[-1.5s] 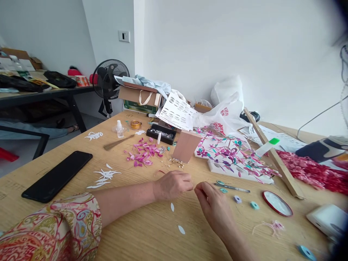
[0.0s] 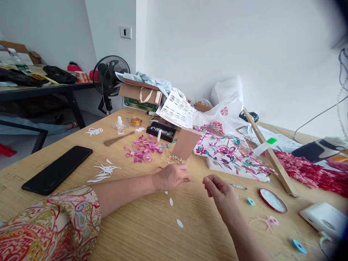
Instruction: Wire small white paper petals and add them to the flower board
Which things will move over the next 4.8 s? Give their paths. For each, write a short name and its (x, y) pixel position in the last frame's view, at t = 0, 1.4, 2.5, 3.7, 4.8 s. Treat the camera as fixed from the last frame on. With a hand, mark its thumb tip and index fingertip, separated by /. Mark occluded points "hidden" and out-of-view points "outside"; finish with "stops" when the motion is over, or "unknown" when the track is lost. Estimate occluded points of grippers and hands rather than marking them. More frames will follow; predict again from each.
pink petal on thin wire: (200, 182) (191, 170) (220, 176) (220, 177) (200, 183)
left hand: (190, 181)/(189, 183) (195, 172)/(194, 174) (209, 182)/(203, 183) (198, 169)/(196, 179) (202, 183)/(197, 183)
right hand: (203, 179)/(204, 187) (196, 182)/(197, 179) (213, 176)/(214, 180) (214, 173)/(212, 179) (201, 184)/(198, 185)

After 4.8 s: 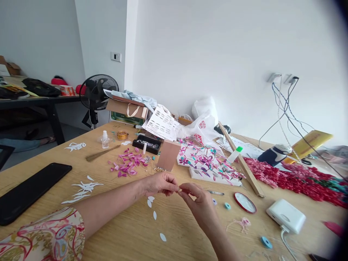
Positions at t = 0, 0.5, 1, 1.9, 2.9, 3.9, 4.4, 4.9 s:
pink petal on thin wire: (180, 191) (208, 183) (212, 174) (205, 171) (197, 168) stops
left hand: (181, 190)/(177, 192) (191, 184)/(191, 188) (193, 179)/(196, 180) (191, 178)/(199, 173) (190, 173)/(199, 170) (190, 173)/(199, 169) (187, 176)/(196, 175) unknown
right hand: (181, 191)/(178, 193) (204, 183)/(202, 185) (213, 176)/(212, 179) (209, 174)/(206, 175) (199, 170)/(198, 171) stops

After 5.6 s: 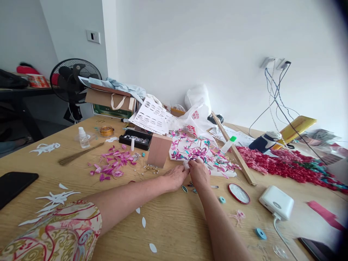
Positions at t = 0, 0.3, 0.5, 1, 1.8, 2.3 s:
right hand: (190, 165)/(188, 166) (190, 165)/(188, 167) (189, 164)/(188, 166) (188, 165)/(190, 164) (188, 165)/(189, 164) (198, 170)/(195, 163)

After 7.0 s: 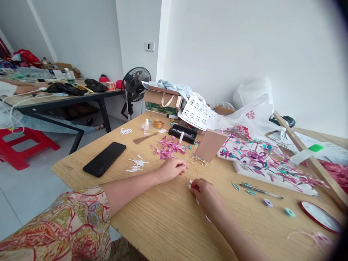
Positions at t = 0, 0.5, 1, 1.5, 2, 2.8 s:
left hand: (186, 167)/(189, 170) (188, 179)/(192, 181) (188, 181)/(193, 183) (190, 183)/(193, 185) (194, 177)/(195, 186) (194, 174)/(193, 181)
right hand: (193, 188)/(191, 191) (195, 190)/(192, 193) (192, 190)/(190, 193) (192, 191)/(191, 193) (195, 183)/(198, 185) (195, 183)/(197, 190)

